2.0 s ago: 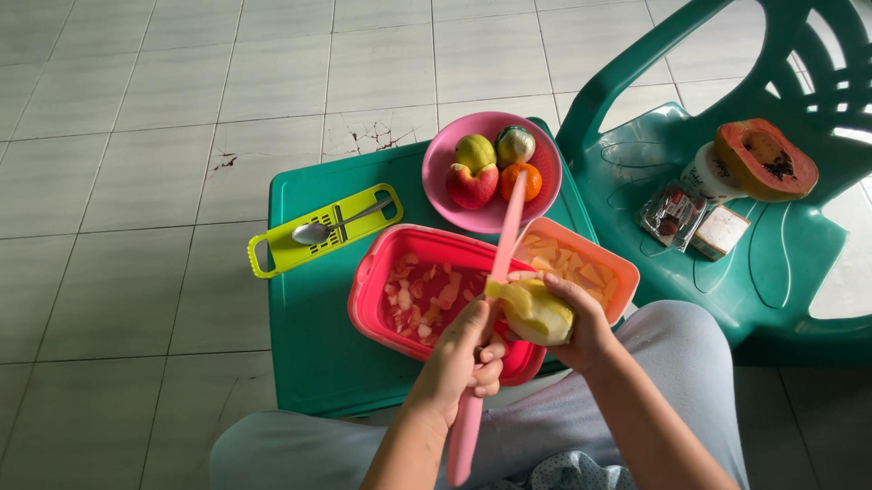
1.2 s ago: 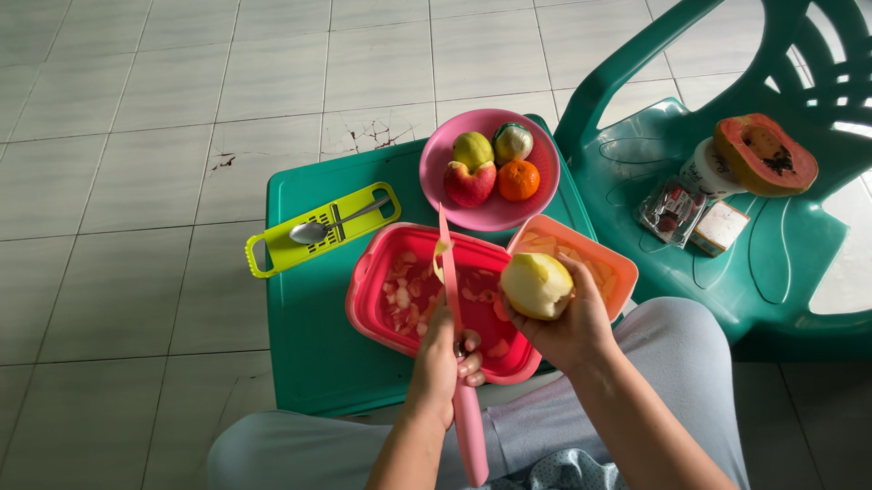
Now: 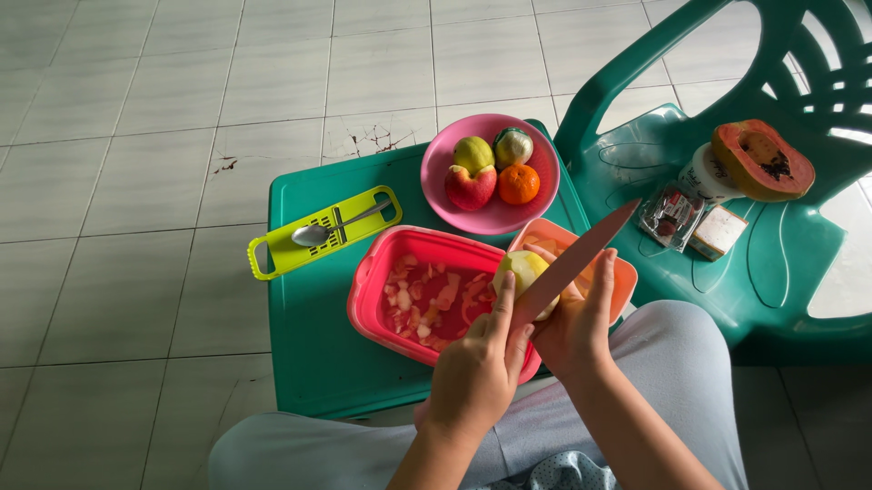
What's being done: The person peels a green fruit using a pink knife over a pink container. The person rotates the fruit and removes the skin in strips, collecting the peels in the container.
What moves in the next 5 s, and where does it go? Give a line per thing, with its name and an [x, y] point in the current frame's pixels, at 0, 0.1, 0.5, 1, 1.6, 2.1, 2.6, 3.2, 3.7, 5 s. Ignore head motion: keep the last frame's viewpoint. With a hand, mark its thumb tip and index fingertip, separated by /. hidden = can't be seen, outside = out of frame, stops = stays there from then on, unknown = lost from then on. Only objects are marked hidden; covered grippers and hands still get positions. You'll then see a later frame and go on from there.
pink knife: [525, 309] [524, 308] [521, 305] [526, 301] [527, 299] [520, 300] [516, 295] [487, 312] [431, 317] [527, 313]
partly peeled green fruit: [526, 283] [525, 283] [531, 285] [538, 292] [540, 294] [541, 298] [540, 297] [536, 301] [532, 278] [534, 292]
left hand: [529, 330]/[502, 274] [527, 327]/[502, 273] [522, 321]/[513, 274] [524, 326]/[509, 272] [523, 323]/[508, 272] [519, 318]/[516, 270] [514, 315]/[507, 270] [481, 308]/[494, 284] [440, 325]/[430, 276] [530, 333]/[511, 276]
right hand: [616, 254]/[527, 248] [615, 255]/[527, 248] [589, 249]/[530, 249] [586, 257]/[535, 255] [582, 259]/[536, 255] [573, 261]/[536, 258] [569, 262]/[536, 261] [583, 253]/[521, 263] [572, 261]/[528, 251] [595, 259]/[532, 259]

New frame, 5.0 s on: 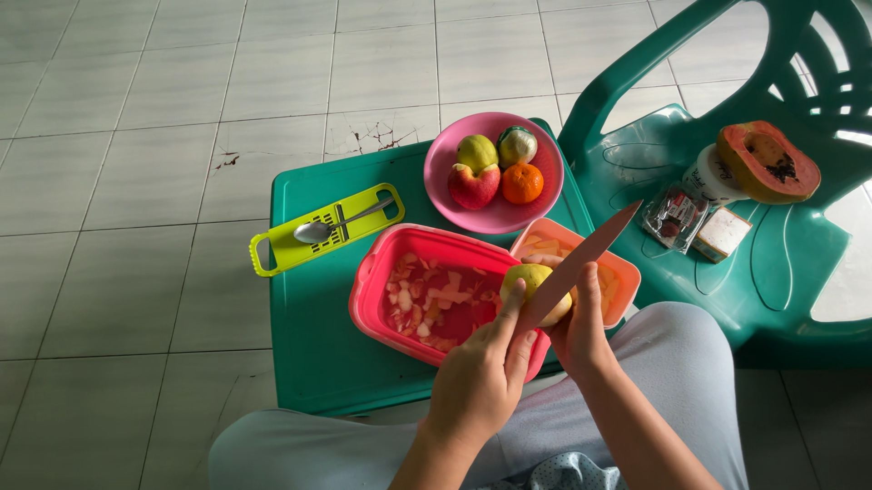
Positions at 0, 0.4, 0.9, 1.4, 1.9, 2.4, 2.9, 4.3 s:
pink knife: [529, 314] [528, 313] [528, 313] [527, 308] [527, 308] [527, 307] [522, 309] [474, 330]
partly peeled green fruit: [535, 294] [538, 297] [540, 298] [543, 298] [545, 300] [547, 303] [549, 306] [540, 297]
left hand: [531, 334]/[512, 278] [531, 334]/[519, 282] [526, 334]/[502, 274] [525, 334]/[512, 281] [524, 334]/[513, 280] [522, 335]/[510, 280] [520, 332]/[514, 278] [469, 322]/[491, 310]
right hand: [596, 261]/[534, 261] [594, 260]/[536, 263] [591, 262]/[537, 263] [581, 260]/[538, 263] [577, 263]/[538, 266] [570, 268]/[529, 265] stops

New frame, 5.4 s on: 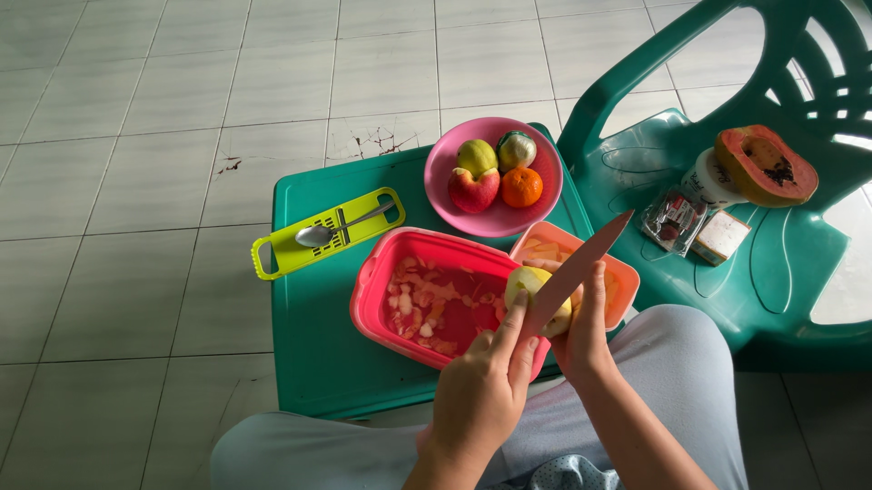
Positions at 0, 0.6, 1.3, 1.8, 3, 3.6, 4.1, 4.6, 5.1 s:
pink knife: [531, 321] [527, 321] [523, 315] [488, 329] [538, 327] [532, 322] [532, 313] [528, 311] [524, 309]
left hand: [534, 344]/[517, 293] [533, 342]/[510, 288] [524, 336]/[514, 285] [479, 312]/[499, 333] [546, 344]/[517, 288] [537, 338]/[513, 282] [534, 330]/[516, 277] [530, 329]/[511, 277] [523, 327]/[515, 276]
right hand: [605, 263]/[534, 265] [598, 265]/[533, 267] [581, 262]/[534, 266] [582, 272]/[533, 263] [635, 271]/[531, 262] [605, 262]/[538, 265] [601, 257]/[540, 263] [587, 260]/[528, 264] [580, 262]/[531, 267]

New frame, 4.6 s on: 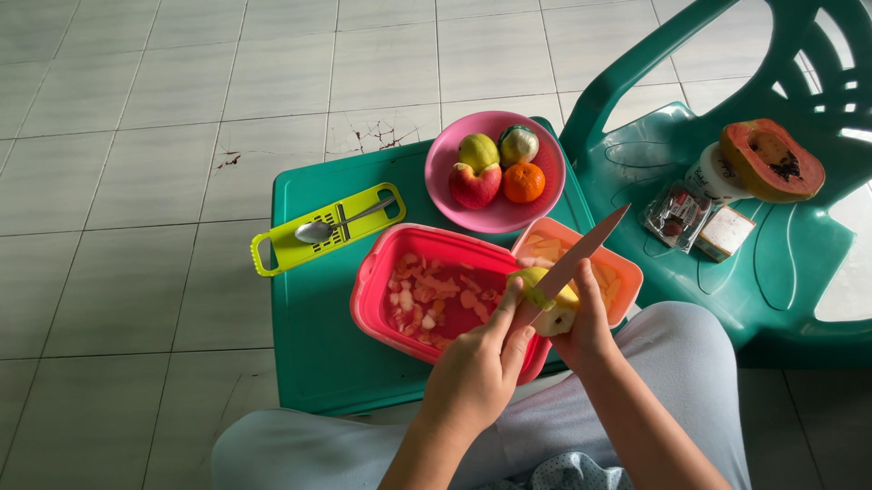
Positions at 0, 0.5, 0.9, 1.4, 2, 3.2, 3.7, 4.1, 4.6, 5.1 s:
pink knife: [527, 312] [524, 310] [524, 307] [523, 307] [522, 307] [475, 342] [487, 333] [526, 325] [531, 321] [540, 320]
left hand: [530, 330]/[511, 277] [523, 328]/[514, 276] [520, 327]/[514, 278] [521, 327]/[510, 279] [518, 326]/[518, 283] [463, 311]/[476, 346] [474, 323]/[494, 352] [523, 344]/[498, 287] [536, 341]/[510, 283] [545, 340]/[516, 279]
right hand: [588, 259]/[528, 263] [580, 261]/[531, 267] [570, 273]/[530, 270] [570, 275]/[531, 273] [570, 276]/[531, 275] [588, 276]/[535, 254] [580, 262]/[541, 260] [566, 267]/[535, 258] [607, 255]/[533, 257] [609, 272]/[541, 258]

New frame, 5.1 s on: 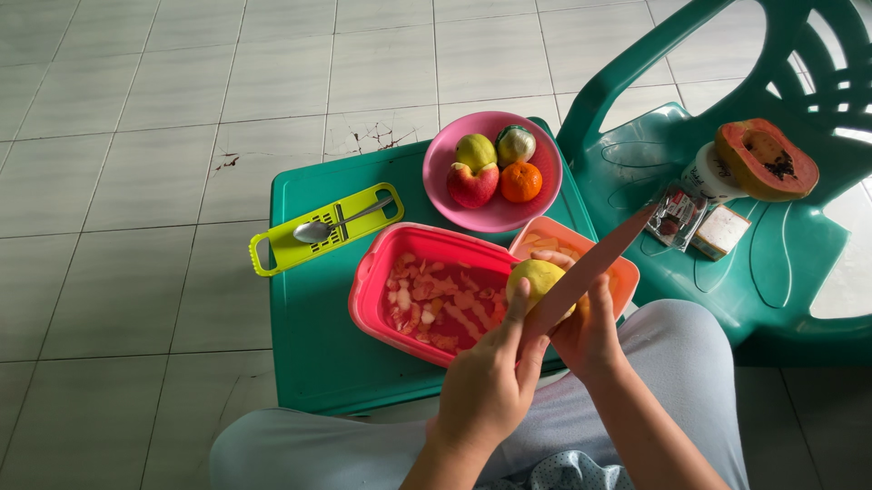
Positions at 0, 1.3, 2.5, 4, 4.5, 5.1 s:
pink knife: [540, 318] [540, 311] [538, 309] [527, 305] stops
left hand: [544, 339]/[516, 278] [539, 335]/[531, 282] [536, 332]/[531, 280] [524, 331]/[499, 278] stops
right hand: [608, 271]/[540, 258] [590, 271]/[548, 260] [586, 273]/[549, 265] [569, 270]/[528, 259] stops

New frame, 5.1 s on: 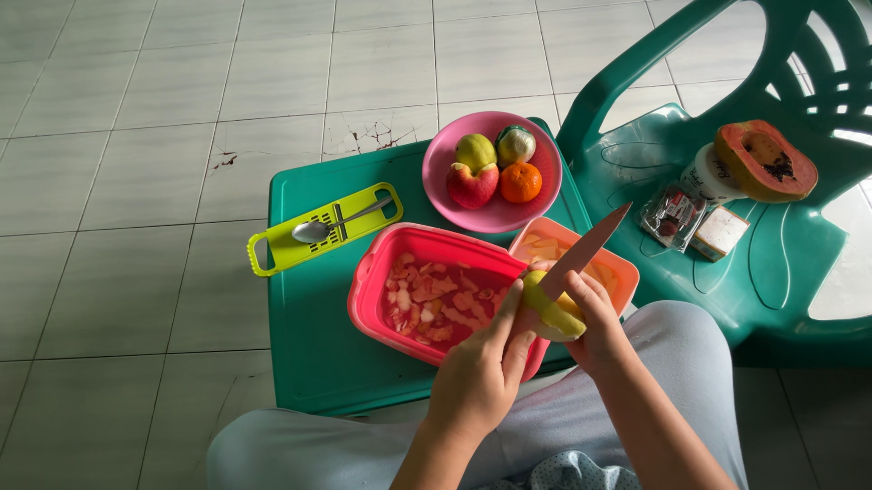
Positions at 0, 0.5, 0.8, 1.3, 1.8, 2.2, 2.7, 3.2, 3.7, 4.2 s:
pink knife: [534, 304] [535, 303] [536, 303] [533, 302] [524, 315] [504, 330] [473, 339] [473, 351] [477, 345] [534, 335]
left hand: [529, 333]/[512, 280] [528, 332]/[525, 283] [530, 332]/[527, 282] [527, 330]/[524, 285] [521, 328]/[539, 292] [493, 316]/[521, 326] [460, 311]/[472, 361] [457, 318]/[471, 334] [456, 328]/[495, 334] [541, 354]/[512, 289]
right hand: [573, 274]/[542, 267] [579, 276]/[544, 271] [581, 277]/[544, 270] [578, 279]/[541, 272] [583, 282]/[544, 279] [584, 274]/[542, 272] [588, 266]/[545, 256] [594, 261]/[543, 252] [590, 265]/[543, 258] [630, 273]/[544, 260]

